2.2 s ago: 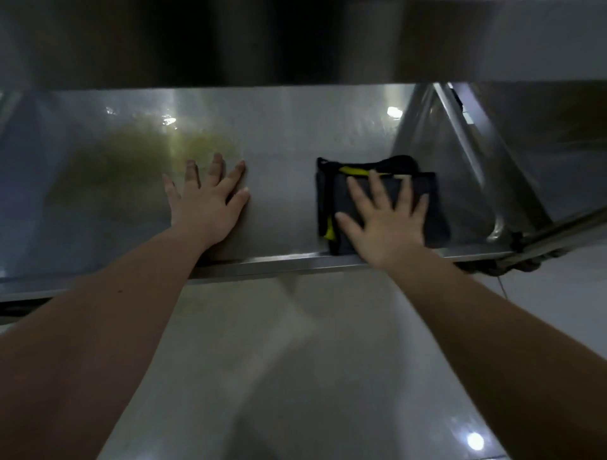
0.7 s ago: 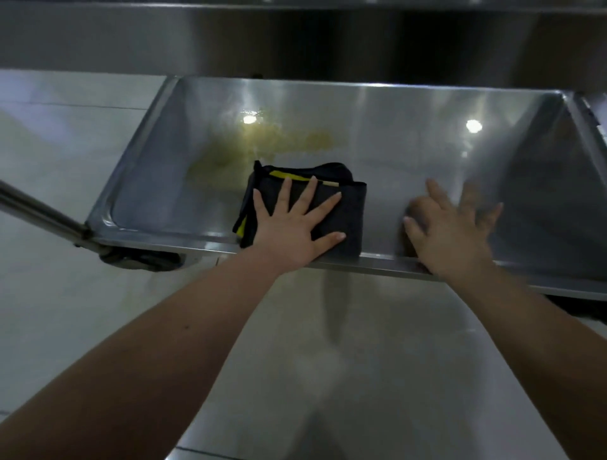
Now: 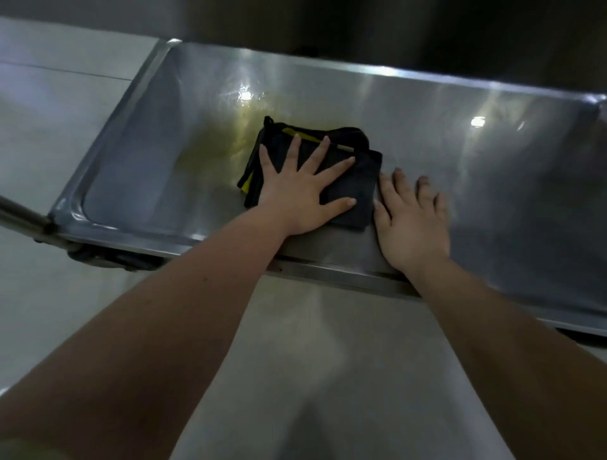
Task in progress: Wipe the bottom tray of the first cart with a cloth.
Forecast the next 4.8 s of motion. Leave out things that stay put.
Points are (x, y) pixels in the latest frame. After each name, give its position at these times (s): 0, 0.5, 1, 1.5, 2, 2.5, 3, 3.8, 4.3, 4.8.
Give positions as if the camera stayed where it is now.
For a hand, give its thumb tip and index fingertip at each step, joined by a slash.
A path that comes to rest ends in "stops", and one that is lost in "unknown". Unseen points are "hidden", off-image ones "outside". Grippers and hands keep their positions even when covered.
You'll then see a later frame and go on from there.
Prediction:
dark gray and yellow cloth: (311, 174) (288, 207) (311, 159) (296, 195) (325, 139) (256, 122) (230, 176) (220, 199) (139, 196) (200, 201)
left hand: (355, 195)/(351, 152) (329, 237)/(325, 187) (360, 177)/(353, 139) (341, 223)/(336, 179) (370, 156)/(365, 124) (295, 138)/(287, 109) (274, 198)/(266, 157) (268, 222)/(258, 180) (200, 213)/(179, 171) (262, 222)/(238, 179)
right hand: (377, 199)/(385, 171) (376, 197)/(387, 166) (379, 199)/(390, 167) (377, 193)/(387, 164) (377, 197)/(387, 167) (360, 202)/(366, 168) (352, 200)/(360, 169) (298, 197)/(310, 163) (300, 199)/(313, 165) (361, 221)/(370, 187)

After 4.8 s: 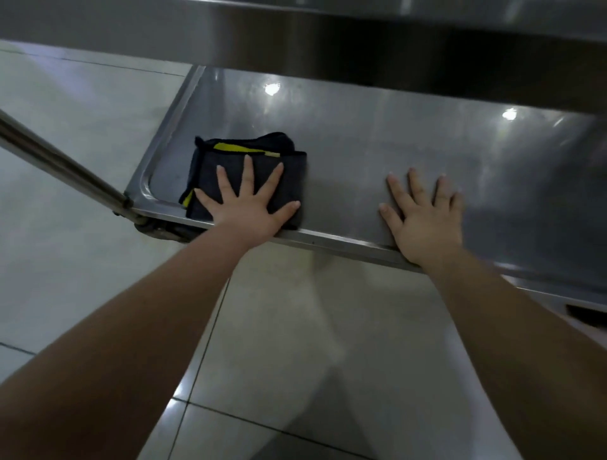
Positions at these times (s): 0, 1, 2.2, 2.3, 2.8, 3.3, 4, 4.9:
dark gray and yellow cloth: (247, 182) (335, 181) (226, 108) (249, 105) (210, 108) (300, 111) (228, 114) (431, 132)
left hand: (297, 202)/(277, 164) (383, 215)/(370, 172) (274, 122)/(257, 94) (300, 118)/(281, 92) (253, 124)/(238, 98) (350, 127)/(331, 98) (276, 130)/(253, 106) (475, 165)/(460, 126)
right hand: (384, 204)/(393, 174) (392, 202)/(399, 172) (325, 164)/(337, 135) (325, 164)/(338, 136) (324, 168)/(336, 138) (389, 223)/(391, 185) (383, 223)/(385, 186) (433, 241)/(421, 207)

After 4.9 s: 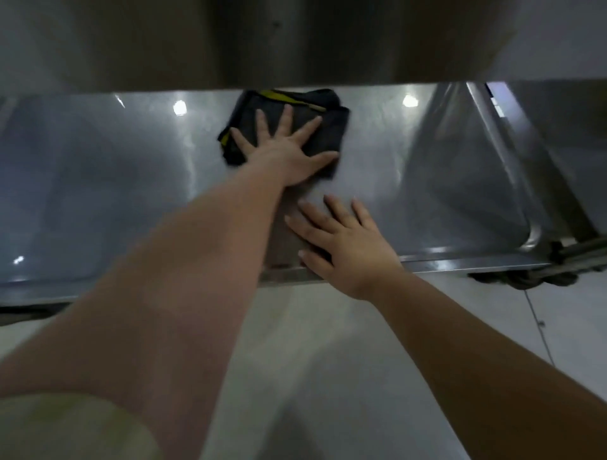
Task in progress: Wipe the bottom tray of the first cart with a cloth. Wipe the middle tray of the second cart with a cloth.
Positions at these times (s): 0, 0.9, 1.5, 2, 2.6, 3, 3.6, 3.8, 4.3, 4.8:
dark gray and yellow cloth: (286, 131) (177, 233) (65, 358) hidden hidden hidden hidden hidden hidden hidden
left hand: (335, 156)/(316, 120) (187, 291)/(174, 249) (23, 356)/outside unknown
right hand: (302, 249)/(287, 213) (217, 290)/(216, 249) (92, 273)/(114, 264) unknown

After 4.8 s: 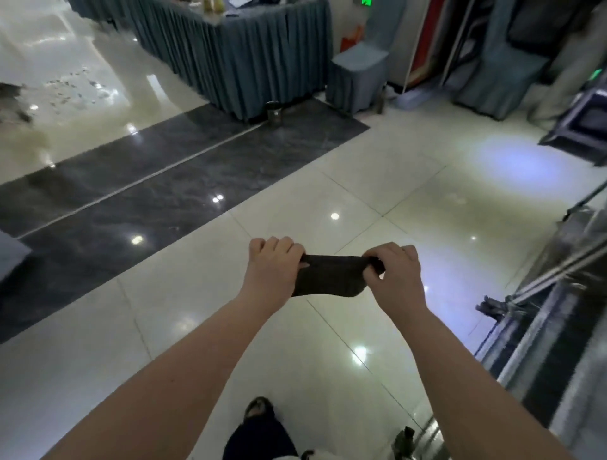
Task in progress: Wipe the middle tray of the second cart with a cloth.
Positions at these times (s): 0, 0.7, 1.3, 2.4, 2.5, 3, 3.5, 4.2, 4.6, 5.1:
dark gray and yellow cloth: (331, 275) (510, 203) (569, 231) (565, 355) (558, 360) (551, 379) (553, 398) (522, 453) (528, 425) outside
left hand: (300, 262)/(295, 260) (502, 178)/(507, 176) (574, 204)/(582, 211) (554, 331)/(561, 339) (540, 334)/(549, 341) (590, 370)/outside (584, 373)/outside (563, 418)/(583, 438) (561, 424)/(590, 446) (554, 426)/(584, 450)
right hand: (373, 268)/(366, 260) (554, 214)/(550, 209) (601, 250)/(603, 250) (537, 360)/(548, 366) (524, 365)/(536, 372) (555, 360)/(579, 382) (559, 378)/(585, 403) (534, 435)/outside (534, 399)/(559, 430) (551, 459)/outside

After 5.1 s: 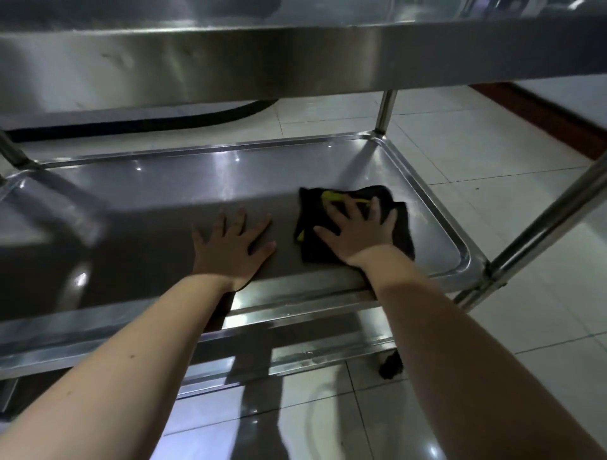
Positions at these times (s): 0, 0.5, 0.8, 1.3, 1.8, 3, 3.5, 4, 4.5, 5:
dark gray and yellow cloth: (355, 226) (414, 234) (351, 261) (393, 256) (364, 259) (173, 279) (44, 279) (106, 289) (26, 308) outside
left hand: (273, 242)/(267, 214) (275, 244)/(268, 216) (270, 244)/(267, 217) (267, 241)/(267, 218) (158, 251)/(167, 228) (119, 244)/(125, 215) (113, 273)/(104, 241) (164, 300)/(164, 256) (89, 305)/(89, 266) (16, 333)/(18, 289)
right hand: (314, 227)/(325, 199) (380, 238)/(387, 209) (313, 271)/(322, 235) (350, 260)/(362, 226) (328, 268)/(344, 234) (164, 267)/(185, 235) (210, 282)/(224, 246) (214, 282)/(227, 246) (115, 302)/(134, 262) (118, 295)/(131, 257)

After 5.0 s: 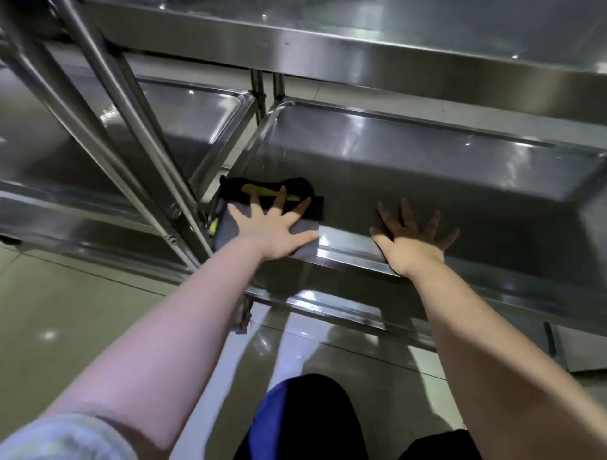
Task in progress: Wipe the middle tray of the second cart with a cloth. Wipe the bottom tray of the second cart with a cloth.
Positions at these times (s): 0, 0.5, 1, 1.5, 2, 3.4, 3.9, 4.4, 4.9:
dark gray and yellow cloth: (267, 214) (259, 214) (318, 187) (277, 184) (309, 212) (359, 224) (606, 324) (509, 415) (514, 317)
left hand: (320, 230)/(310, 199) (307, 224)/(297, 195) (366, 199)/(355, 172) (321, 196)/(313, 168) (358, 225)/(347, 193) (352, 254)/(357, 228) (551, 285)/(579, 275) (489, 383)/(496, 378) (483, 330)/(489, 322)
right hand: (370, 229)/(380, 203) (373, 227)/(383, 202) (395, 227)/(408, 201) (394, 230)/(404, 202) (396, 243)/(404, 214) (400, 226)/(399, 223) outside (540, 420)/(541, 414) (527, 349)/(522, 337)

